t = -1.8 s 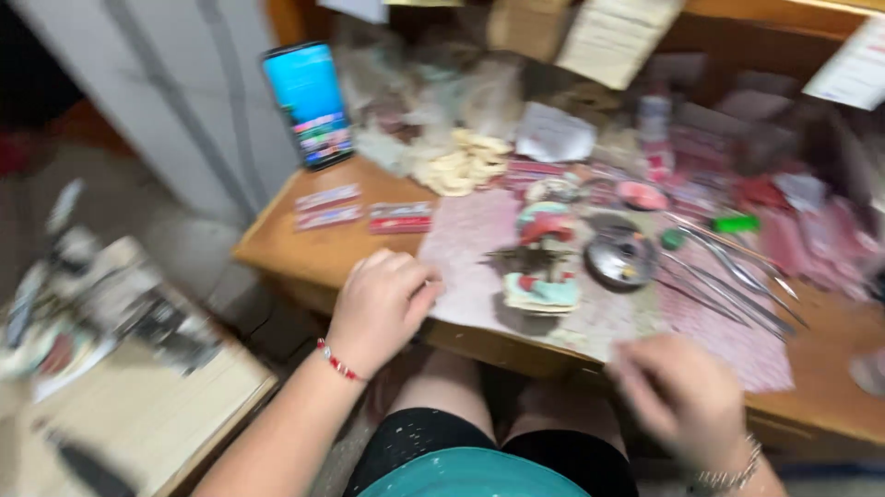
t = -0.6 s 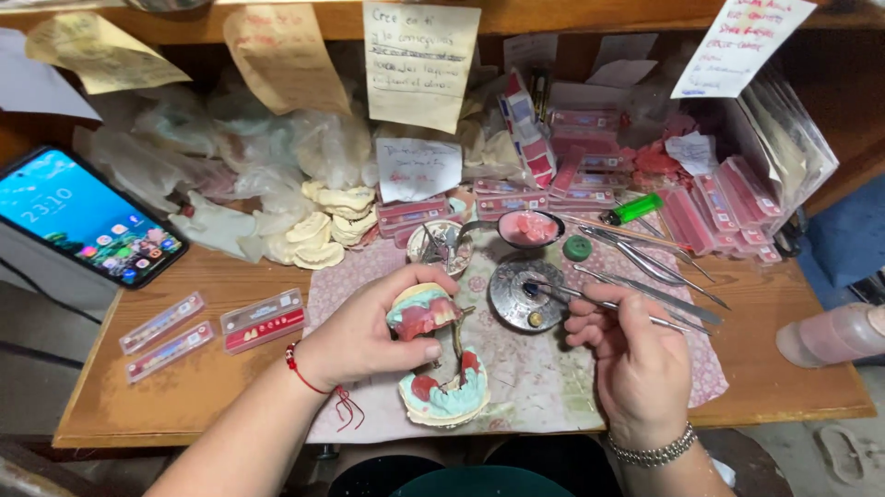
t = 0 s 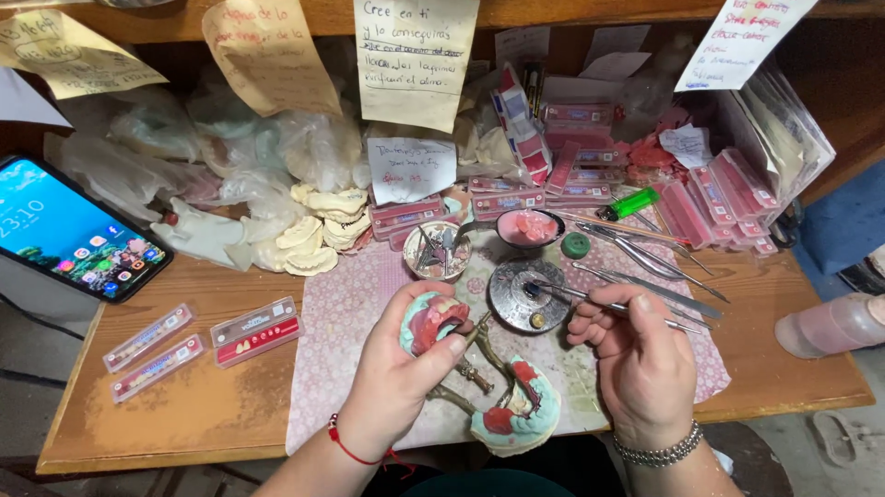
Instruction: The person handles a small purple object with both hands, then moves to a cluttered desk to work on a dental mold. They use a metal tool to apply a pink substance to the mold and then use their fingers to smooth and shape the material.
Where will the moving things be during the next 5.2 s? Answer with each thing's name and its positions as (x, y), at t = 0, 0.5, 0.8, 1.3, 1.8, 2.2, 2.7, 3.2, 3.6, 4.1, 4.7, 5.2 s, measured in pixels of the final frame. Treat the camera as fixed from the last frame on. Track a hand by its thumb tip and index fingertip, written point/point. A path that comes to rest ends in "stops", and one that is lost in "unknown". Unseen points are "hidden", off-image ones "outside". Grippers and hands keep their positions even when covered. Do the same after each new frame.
metal wax spatula: (611, 306) (611, 306) (610, 305) (609, 306) (610, 307) (610, 307) (504, 374) (478, 367) (481, 370) (591, 283) (597, 267) (595, 269)
left hand: (463, 341)/(451, 296) (462, 357)/(450, 304) (463, 357)/(449, 303) (463, 359)/(451, 302) (461, 356)/(450, 299) (460, 358)/(449, 300) (455, 355)/(446, 302) (454, 355)/(442, 299) (452, 356)/(441, 299) (457, 358)/(444, 298) stops
right hand: (639, 300)/(599, 299) (643, 301)/(603, 299) (642, 300)/(602, 300) (639, 300)/(601, 299) (639, 302)/(603, 300) (638, 302)/(600, 300) (550, 408)/(507, 363) (529, 403)/(491, 372) (533, 400)/(494, 369) (597, 289)/(587, 266) (606, 265)/(587, 250) (603, 269)/(585, 253)

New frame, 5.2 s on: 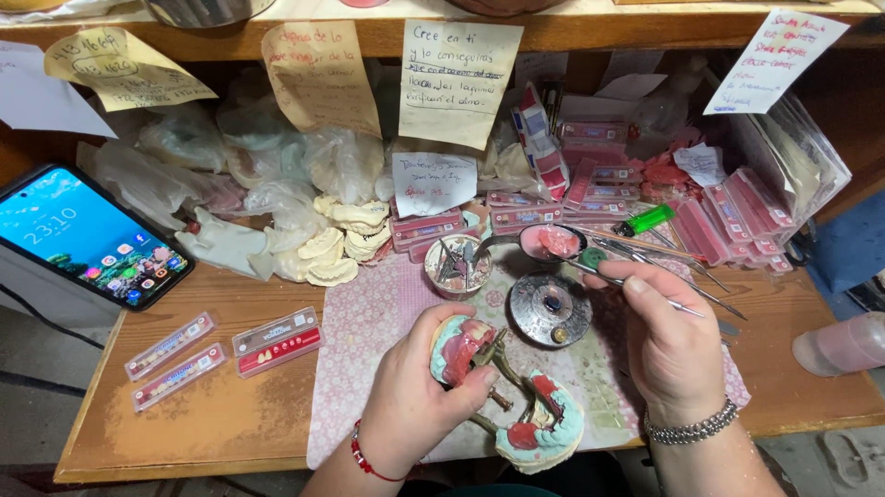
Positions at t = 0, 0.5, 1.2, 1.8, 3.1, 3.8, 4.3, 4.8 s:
metal wax spatula: (622, 284) (621, 285) (604, 347) (537, 421) (626, 280) (573, 383) (551, 419) (554, 423)
right hand: (627, 285)/(608, 268) (624, 285)/(606, 266) (619, 350)/(589, 331) (552, 428)/(526, 400) (629, 277)/(607, 262) (592, 388)/(555, 370) (558, 425)/(532, 392) (559, 426)/(535, 394)

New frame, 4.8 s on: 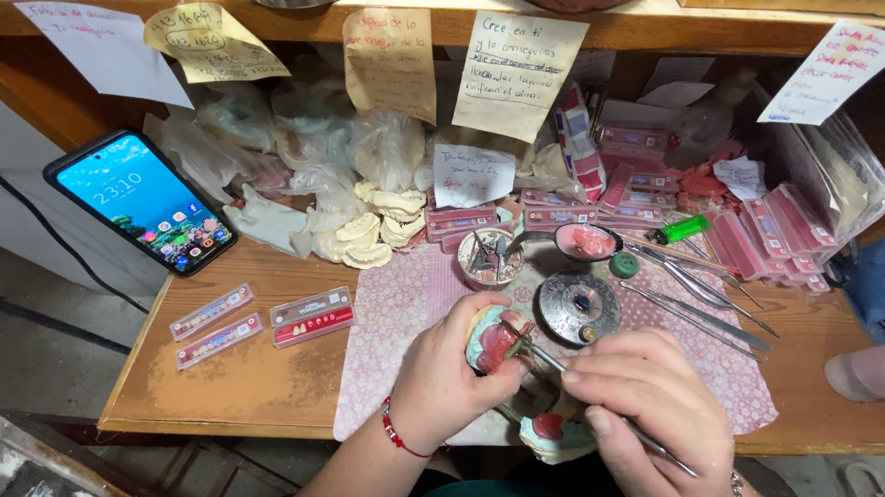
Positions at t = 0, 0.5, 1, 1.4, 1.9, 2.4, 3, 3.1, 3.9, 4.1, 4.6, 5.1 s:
dental mold on hinged articulator: (523, 377) (531, 379) (518, 371) (496, 362) (497, 362) (497, 362) (497, 362) (497, 362) (495, 368) (501, 394) (502, 400) (504, 404)
metal wax spatula: (600, 400) (669, 348) (720, 303) (684, 348) (677, 347) (669, 348) stops
left hand: (518, 366)/(503, 304) (513, 357)/(499, 301) (512, 353)/(512, 298) (486, 344)/(509, 298) (469, 363)/(466, 286) (375, 320)/(382, 311) outside/(508, 477) outside (519, 355)/(507, 304) (527, 372)/(518, 327) (526, 383)/(522, 339) (529, 390)/(523, 348)
right hand: (593, 414)/(569, 382) (674, 361)/(650, 346) (722, 310)/(694, 298) (670, 347)/(658, 333) (693, 340)/(695, 336) (715, 333)/(732, 298) outside/(545, 477) outside/(517, 490) (593, 381)/(600, 377) (574, 409)/(575, 395) (515, 426)/(518, 425) (510, 422)/(525, 432)

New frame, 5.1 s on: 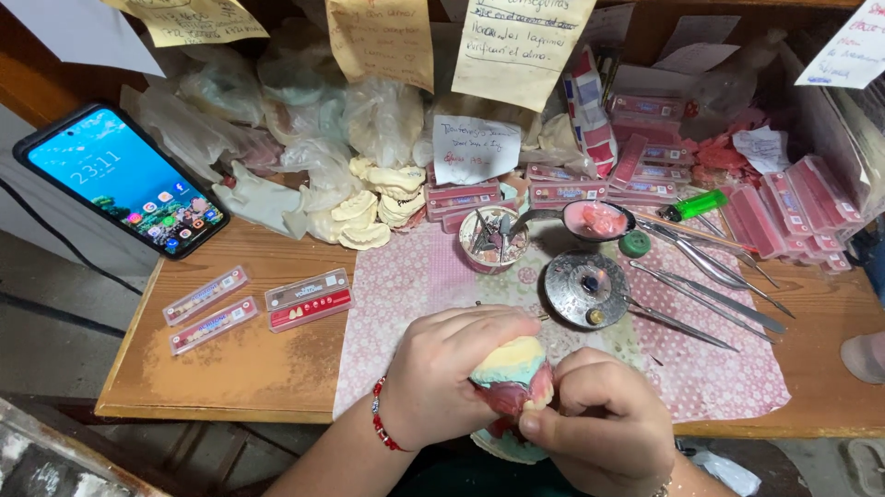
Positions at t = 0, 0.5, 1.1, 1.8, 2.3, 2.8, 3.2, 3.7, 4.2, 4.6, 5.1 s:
left hand: (539, 375)/(533, 331) (539, 375)/(535, 331) (540, 386)/(536, 335) (539, 389)/(536, 320) (533, 416)/(532, 422) (536, 420)/(534, 416) (536, 410)/(537, 406) (527, 406)/(529, 412) (530, 411)/(531, 417) (528, 413)/(533, 415) (526, 406)/(522, 417)
right hand: (520, 408)/(535, 419) (522, 418)/(522, 418) (518, 415)/(518, 422) (534, 385)/(535, 348) (538, 386)/(542, 350) (536, 386)/(539, 351) (536, 383)/(538, 348) (537, 382)/(536, 344) (535, 383)/(536, 346) stops

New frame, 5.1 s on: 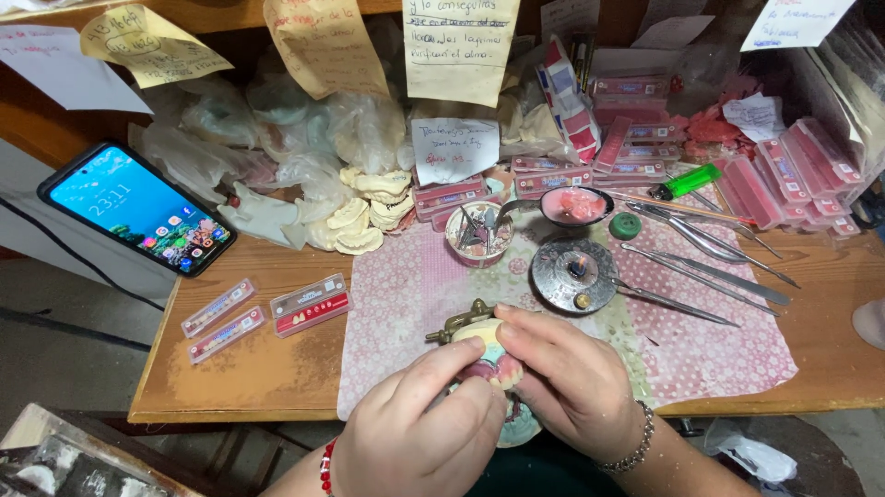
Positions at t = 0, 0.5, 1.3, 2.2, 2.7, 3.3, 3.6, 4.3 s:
left hand: (494, 388)/(493, 399) (491, 385)/(488, 385) (485, 397)/(484, 391) (515, 426)/(486, 332) (518, 423)/(488, 345) (518, 429)/(488, 345) (514, 421)/(490, 342) (517, 421)/(493, 347)
right hand: (509, 372)/(505, 332) (508, 372)/(504, 331) (506, 372)/(507, 332) (524, 447)/(519, 319) (529, 440)/(519, 333) (527, 438)/(527, 341) (515, 412)/(540, 383) (521, 423)/(513, 406)

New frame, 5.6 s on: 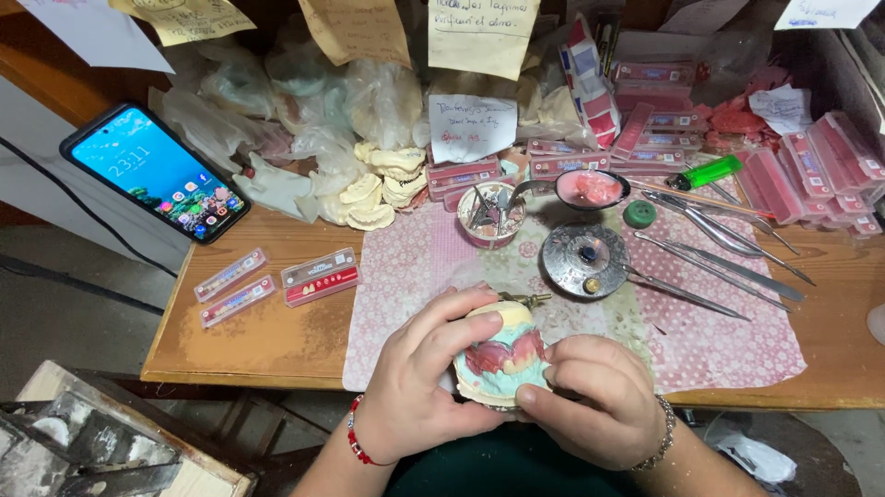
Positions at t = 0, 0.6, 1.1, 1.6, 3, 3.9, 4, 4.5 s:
dental mold on hinged articulator: (502, 355) (503, 354) (502, 355) (503, 356) (503, 356) (502, 337) (491, 329) (493, 322)
left hand: (520, 404)/(497, 322) (523, 411)/(496, 323) (523, 418)/(494, 325) (524, 421)/(494, 324) (522, 427)/(495, 323) (507, 439)/(488, 288) (485, 405)/(462, 264) (485, 310)/(470, 244)
right hand: (530, 401)/(526, 390) (532, 399)/(525, 392) (532, 399)/(529, 391) (531, 405)/(530, 394) (531, 401)/(530, 395) (527, 393)/(534, 369) (526, 390)/(515, 373) (518, 400)/(515, 377)

